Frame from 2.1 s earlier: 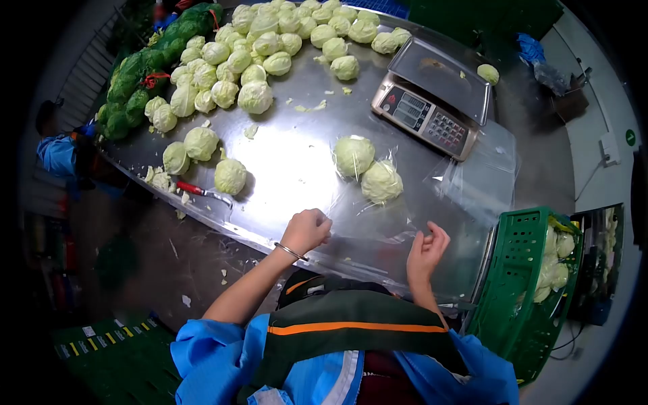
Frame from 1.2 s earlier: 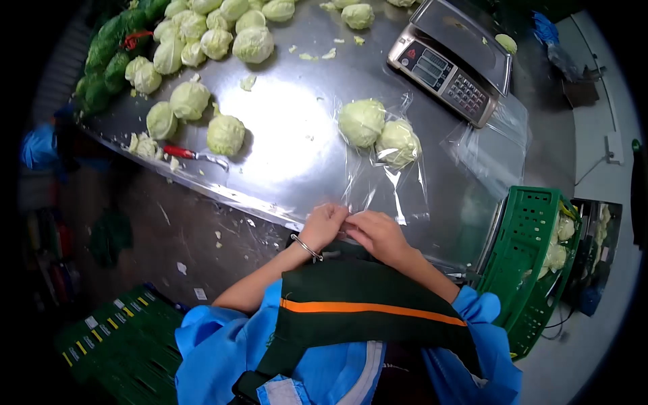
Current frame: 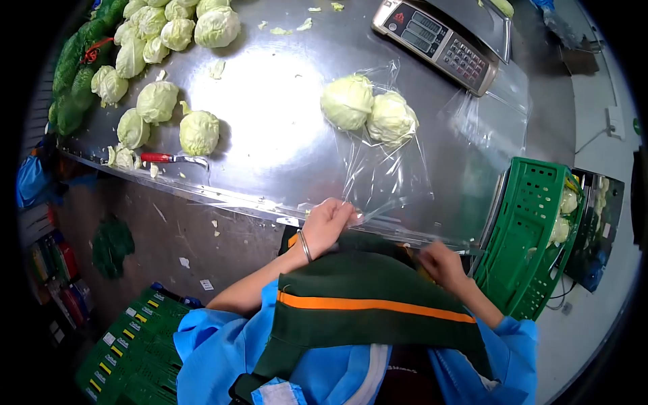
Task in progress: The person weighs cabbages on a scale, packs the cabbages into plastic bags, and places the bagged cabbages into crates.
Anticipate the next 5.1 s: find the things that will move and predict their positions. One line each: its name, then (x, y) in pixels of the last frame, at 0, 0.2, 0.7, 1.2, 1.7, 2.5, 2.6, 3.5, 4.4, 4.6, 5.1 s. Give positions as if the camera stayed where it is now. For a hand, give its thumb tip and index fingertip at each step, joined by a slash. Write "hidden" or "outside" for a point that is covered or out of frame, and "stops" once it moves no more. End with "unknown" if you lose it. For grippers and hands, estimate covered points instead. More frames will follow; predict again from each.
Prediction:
clear bag of two cabbages: (373, 122) (373, 120) (372, 123) (374, 123) (376, 123) (373, 117) (373, 117) (391, 128) (355, 163) (348, 179) (340, 194)
left hand: (349, 206)/(348, 216) (345, 205)/(344, 215) (356, 211)/(351, 221) (346, 210)/(346, 219) (348, 211)/(344, 222) (325, 167)/(352, 155) (341, 161)/(372, 156) (320, 73)/(331, 66) (296, 133)/(299, 148) (289, 170)/(290, 183) (296, 195)/(338, 175)
right hand: (420, 262)/(420, 256) (361, 232)/(356, 222) (435, 276)/(431, 269) (396, 249)/(396, 245) (366, 233)/(362, 225) (456, 188)/(457, 180) (455, 190)/(456, 185) (496, 144)/(504, 134) (443, 149)/(439, 152) (411, 172)/(405, 184) (376, 196)/(374, 178)

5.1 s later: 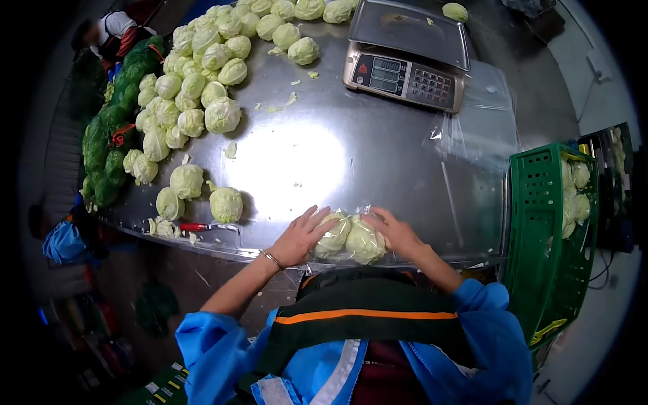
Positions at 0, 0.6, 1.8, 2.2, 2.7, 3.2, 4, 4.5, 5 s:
clear bag of two cabbages: (348, 237) (371, 229) (571, 247) hidden hidden hidden hidden hidden hidden
large crinkled cabbage: (223, 115) (223, 115) (223, 115) (223, 115) (223, 115) (276, 98) (407, 17) (407, 17) (400, 81)
clear plastic bag: hidden hidden (508, 127) (380, 164) (315, 174) (294, 179) (274, 130) (320, 161) (320, 165)
clear plastic bag: hidden hidden hidden hidden hidden hidden (369, 182) (435, 191) (435, 191)
left hand: (308, 243)/(336, 221) (329, 207)/(335, 224) (492, 125)/(490, 124) (328, 184)/(325, 178) (316, 221)/(319, 213) (310, 232)/(312, 218) (253, 172)/(236, 143) (317, 208)/(323, 187) (323, 211)/(328, 192)
right hand: (375, 232)/(370, 217) (406, 228)/(407, 217) (579, 247)/(585, 243) (585, 214)/(585, 208) (225, 116)/(230, 82) (281, 76)/(273, 83) (392, 187)/(387, 177) (450, 96)/(468, 55) (426, 69)/(408, 74)

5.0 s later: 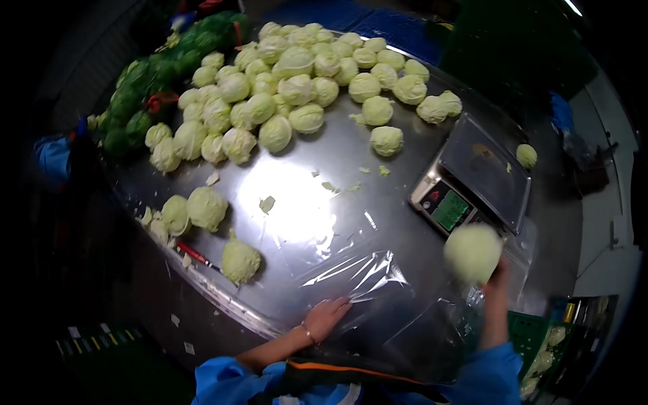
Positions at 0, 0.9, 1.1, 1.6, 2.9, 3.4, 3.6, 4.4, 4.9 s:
large crinkled cabbage: (473, 253) (304, 284) (289, 295) (260, 276) hidden (373, 312) (386, 303) (390, 274) (380, 268)
round pale green cabbage: (240, 261) (240, 261) (240, 261) (240, 261) (346, 306) (378, 293) (401, 273) (395, 300) (391, 300)
clear plastic bag: (354, 273) (321, 273) (308, 283) (318, 293) (354, 323) (394, 300) (410, 292) (391, 303) (387, 303)
left hand: (337, 316)/(350, 303) (294, 305)/(283, 277) (296, 308)/(299, 288) (267, 308)/(275, 285) (340, 331)/(308, 287) (368, 278)/(365, 273) (382, 270)/(380, 259) (343, 330)/(334, 334) (353, 339)/(348, 345)
right hand: (496, 247)/(476, 236) (365, 289)/(373, 280) (361, 290)/(373, 273) (371, 285)/(370, 277) (409, 318)/(394, 309) (479, 282)/(470, 274) (484, 284)/(482, 272) (377, 358)/(378, 352) outside/(416, 404)

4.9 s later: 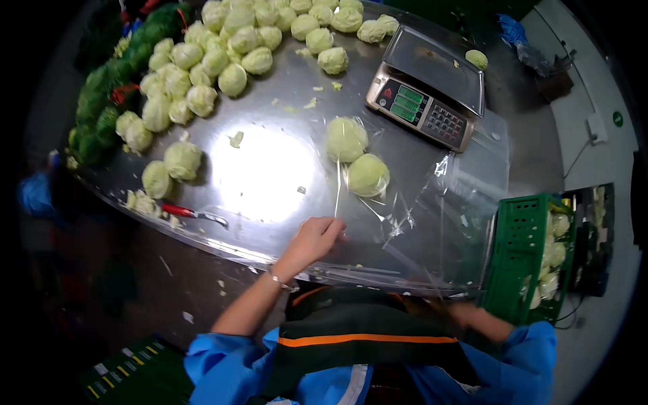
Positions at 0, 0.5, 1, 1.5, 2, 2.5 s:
large crinkled cabbage: (345, 140) (351, 132) (340, 215) (318, 228) (321, 238) (327, 232)
round pale green cabbage: (368, 175) (373, 166) (396, 208) (362, 235) (362, 257) (359, 249)
clear plastic bag: (364, 177) (367, 160) (374, 215) (347, 233) (341, 250) (349, 245)
left hand: (341, 222)/(340, 237) (333, 185)/(339, 179) (288, 157)/(298, 163) (296, 235)/(297, 244) (304, 268)/(303, 267) (337, 237)/(344, 224)
right hand: (440, 317)/(439, 315) (408, 201)/(410, 193) (476, 198)/(466, 190) (408, 207)/(403, 214) (379, 239)/(382, 243) (390, 240)/(395, 234)

